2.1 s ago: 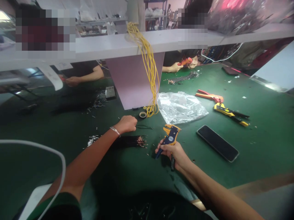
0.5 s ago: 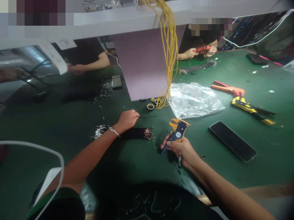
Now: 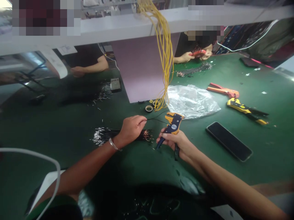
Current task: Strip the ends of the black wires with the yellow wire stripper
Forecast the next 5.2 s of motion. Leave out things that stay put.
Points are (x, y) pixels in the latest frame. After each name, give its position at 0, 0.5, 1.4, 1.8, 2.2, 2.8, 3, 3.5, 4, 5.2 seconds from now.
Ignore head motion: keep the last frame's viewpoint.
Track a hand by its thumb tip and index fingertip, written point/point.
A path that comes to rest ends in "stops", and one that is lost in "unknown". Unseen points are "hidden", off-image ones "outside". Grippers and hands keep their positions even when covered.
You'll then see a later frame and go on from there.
yellow and blue wire stripper: (174, 126) (166, 122) (172, 123) (179, 123) (182, 134) (194, 145) (196, 146) (191, 151) (184, 151) (168, 149)
pair of thin black wires: (153, 119) (152, 131) (146, 129) (142, 120) (136, 121) stops
left hand: (145, 121)/(146, 122) (149, 135)/(151, 138) (136, 129)/(139, 132) (131, 120)/(133, 121) (126, 118)/(128, 119) (134, 141)/(138, 130) (131, 137)/(134, 132) (127, 135)/(129, 132) (134, 139)/(135, 141) (146, 146)/(148, 147)
right hand: (163, 135)/(163, 131) (156, 128)/(156, 129) (162, 130)/(163, 127) (167, 129)/(169, 128) (171, 142)/(172, 140) (184, 153)/(182, 150) (185, 154)/(184, 151) (180, 160)/(179, 156) (174, 162)/(173, 158) (158, 159)/(158, 154)

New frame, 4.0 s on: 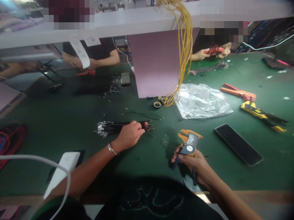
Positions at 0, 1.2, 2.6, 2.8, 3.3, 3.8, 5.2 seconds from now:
yellow and blue wire stripper: (190, 147) (174, 143) (172, 144) (173, 145) (173, 145) (170, 143) (180, 150)
thin black wire: hidden (155, 138) (163, 144) (163, 145) (163, 144) (161, 143) (159, 140)
left hand: (141, 131)/(141, 133) (153, 138)/(155, 139) (162, 148)/(166, 145) (162, 148)/(166, 145) (161, 149)/(166, 146) (159, 147)/(164, 145) (155, 142)/(158, 143)
right hand: (179, 155)/(178, 152) (163, 151)/(164, 147) (161, 149)/(163, 150) (161, 150)/(163, 151) (160, 150)/(162, 149) (157, 148)/(161, 147) (172, 165)/(170, 160)

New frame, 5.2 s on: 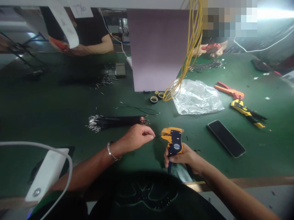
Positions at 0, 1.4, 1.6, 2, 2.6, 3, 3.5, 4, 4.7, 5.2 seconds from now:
yellow and blue wire stripper: (176, 145) (173, 151) (174, 151) (174, 151) (173, 152) (173, 154) (176, 153) (176, 152) (174, 153) (168, 154)
thin black wire: (156, 136) (155, 141) (155, 141) (155, 142) (155, 141) (154, 142) (154, 139) (151, 139) (149, 139) (140, 125)
left hand: (152, 137)/(154, 138) (152, 141)/(154, 143) (152, 141)/(154, 143) (151, 141)/(155, 143) (151, 141)/(155, 144) (152, 142)/(154, 144) (151, 141)/(152, 143) (147, 141)/(150, 143) (146, 141)/(150, 144) (140, 128)/(144, 127)
right hand: (169, 160)/(167, 155) (166, 167)/(166, 165) (166, 167)/(166, 165) (165, 167)/(167, 166) (164, 167)/(168, 167) (162, 167)/(169, 171) (164, 164)/(169, 167) (163, 163)/(168, 163) (160, 162)/(166, 165) (158, 167)/(163, 172)

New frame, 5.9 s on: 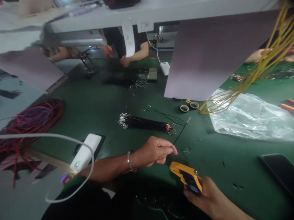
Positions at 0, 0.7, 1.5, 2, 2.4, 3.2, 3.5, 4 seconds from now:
yellow and blue wire stripper: (193, 186) (192, 175) (192, 175) (195, 176) (196, 174) (196, 172) (200, 173) (207, 171)
thin black wire: (175, 142) (173, 143) (173, 141) (171, 138) (172, 139) (173, 140) (167, 134) (167, 143)
left hand: (175, 150)/(175, 156) (173, 149)/(174, 153) (173, 145)/(174, 149) (173, 144)/(174, 147) (173, 144)/(174, 148) (173, 145)/(174, 149) (170, 138)/(174, 142) (169, 141)/(164, 148)
right hand: (184, 196)/(193, 198) (185, 186)/(191, 191) (186, 187)/(191, 194) (188, 190)/(194, 198) (188, 190)/(194, 195) (189, 189)/(193, 191) (192, 190)/(197, 195) (197, 188)/(201, 192)

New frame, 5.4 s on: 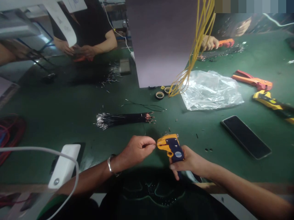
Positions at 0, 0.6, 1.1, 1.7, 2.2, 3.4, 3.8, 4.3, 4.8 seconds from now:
yellow and blue wire stripper: (177, 153) (177, 158) (180, 161) (180, 157) (184, 159) (182, 151) stops
thin black wire: (151, 144) (152, 146) (152, 148) (154, 152) (153, 146) (154, 145) stops
right hand: (170, 169)/(176, 171) (176, 168)/(181, 171) (176, 168)/(181, 168) (179, 168)/(181, 168) (183, 173)/(185, 174) (179, 171)/(176, 167) (177, 170)/(175, 168) (174, 170)/(175, 169) (172, 168)/(177, 170)

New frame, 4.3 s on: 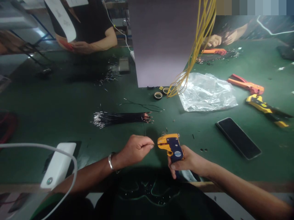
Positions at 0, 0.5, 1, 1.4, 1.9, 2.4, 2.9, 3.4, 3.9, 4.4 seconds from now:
yellow and blue wire stripper: (177, 152) (177, 152) (176, 153) (177, 153) (178, 143) (172, 134) (175, 131) (176, 132) (182, 131) (188, 124)
thin black wire: (151, 144) (151, 143) (150, 141) (147, 139) (148, 136) (152, 141) (154, 142) (154, 143) (151, 141) (145, 127)
left hand: (152, 144)/(155, 148) (152, 143)/(154, 148) (153, 142)/(155, 146) (148, 139)/(150, 142) (147, 136)/(148, 140) (150, 142)/(149, 146) (152, 141)/(151, 145) (152, 142)/(152, 146) (148, 141)/(149, 144) (141, 126)/(140, 129)
right hand: (171, 169)/(171, 169) (169, 167)/(174, 170) (170, 166)/(174, 173) (169, 166)/(171, 167) (170, 159)/(169, 155) (161, 147)/(160, 141) (163, 145)/(163, 141) (163, 144)/(164, 138) (166, 143)/(169, 137) (172, 134)/(174, 130)

